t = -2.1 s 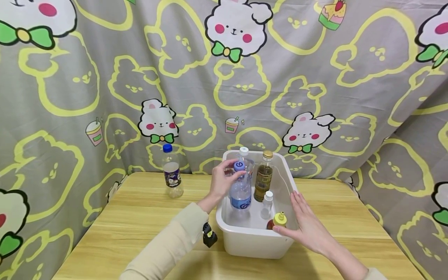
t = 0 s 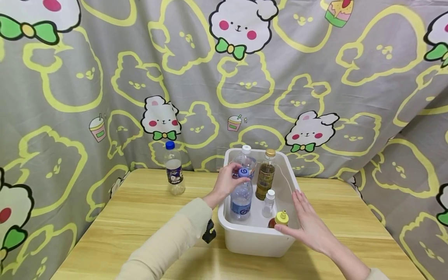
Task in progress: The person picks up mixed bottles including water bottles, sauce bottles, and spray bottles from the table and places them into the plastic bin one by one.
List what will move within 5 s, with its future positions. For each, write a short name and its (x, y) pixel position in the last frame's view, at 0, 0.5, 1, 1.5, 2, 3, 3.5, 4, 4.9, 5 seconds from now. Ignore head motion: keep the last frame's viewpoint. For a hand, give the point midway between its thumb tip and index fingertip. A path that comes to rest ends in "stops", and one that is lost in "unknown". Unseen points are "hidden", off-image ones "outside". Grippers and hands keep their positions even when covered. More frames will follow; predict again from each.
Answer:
left hand: (247, 175) (247, 176) (249, 178) (246, 177) (236, 174) (194, 167) (177, 162) (170, 155) (170, 147) (170, 146)

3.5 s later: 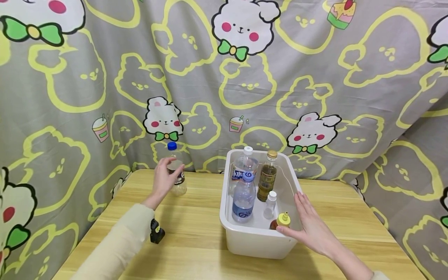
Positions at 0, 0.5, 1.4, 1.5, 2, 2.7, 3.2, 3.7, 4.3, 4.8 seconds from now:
Pepsi bottle with dark blue cap: (176, 170) (176, 170) (177, 170) (177, 170) (177, 170) (176, 171) (180, 171) (185, 173) (194, 175) (199, 174)
left hand: (179, 163) (172, 156) (172, 147) (172, 147) (173, 146) (174, 147) (179, 147) (182, 147) (191, 148) (195, 143)

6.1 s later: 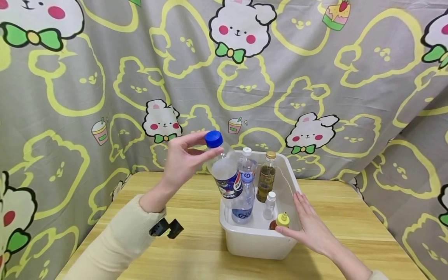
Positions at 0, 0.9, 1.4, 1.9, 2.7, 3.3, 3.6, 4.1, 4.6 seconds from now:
Pepsi bottle with dark blue cap: (227, 175) (242, 199) (243, 208) (244, 212) (246, 215) stops
left hand: (219, 144) (242, 171) (247, 182) (249, 190) (252, 195) (252, 197) (252, 198) (252, 201) (250, 202)

